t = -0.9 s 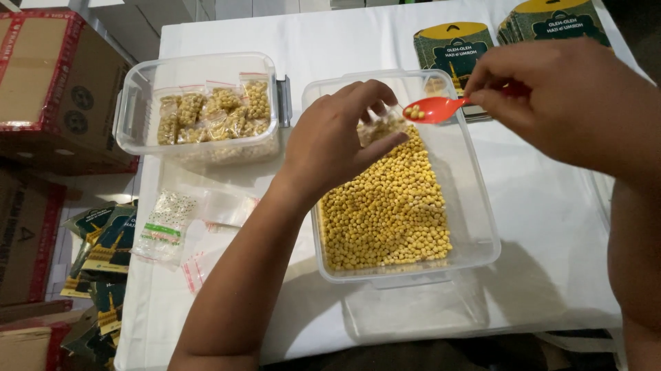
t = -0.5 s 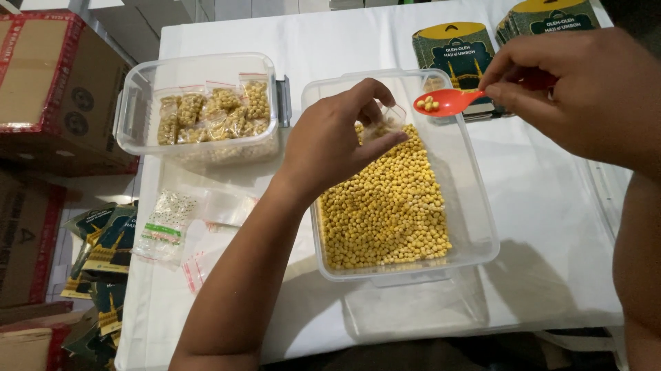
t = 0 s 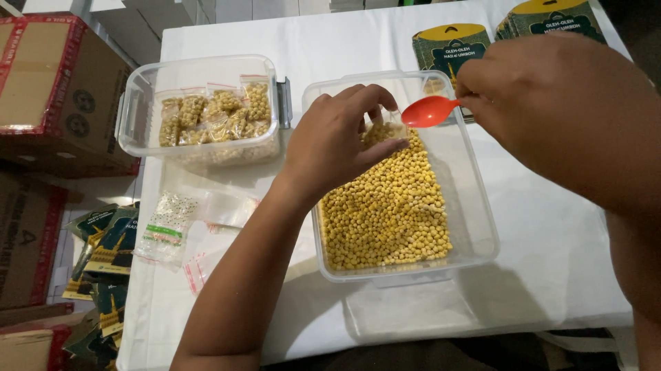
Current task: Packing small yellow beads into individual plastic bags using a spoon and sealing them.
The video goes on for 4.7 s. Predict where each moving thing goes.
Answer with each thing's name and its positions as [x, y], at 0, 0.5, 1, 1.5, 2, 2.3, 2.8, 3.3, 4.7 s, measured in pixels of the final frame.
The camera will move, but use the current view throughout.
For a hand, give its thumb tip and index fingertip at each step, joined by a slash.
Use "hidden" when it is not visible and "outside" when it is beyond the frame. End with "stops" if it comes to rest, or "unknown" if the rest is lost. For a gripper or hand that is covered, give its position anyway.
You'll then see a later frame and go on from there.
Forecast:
red plastic spoon: [450, 105] [393, 170] stops
small clear zip bag of yellow beads: [383, 133] [379, 123] [387, 116] [391, 120] [393, 129] [388, 118] [376, 107] [226, 107] hidden
left hand: [407, 146]/[390, 113] [405, 135]/[378, 106] [383, 99]/[377, 101] [383, 105]/[378, 112] [391, 117]/[382, 118] [383, 106]/[369, 112] [389, 115]/[373, 94] [252, 100]/[224, 66] [198, 290]/[205, 290]
right hand: [475, 97]/[495, 108] [416, 139]/[414, 140] [409, 94]/[410, 99] [407, 100]/[407, 106] [397, 114]/[400, 117] [410, 103]/[410, 110] [399, 102]/[400, 104] [389, 122]/[385, 94] [383, 142]/[382, 114]

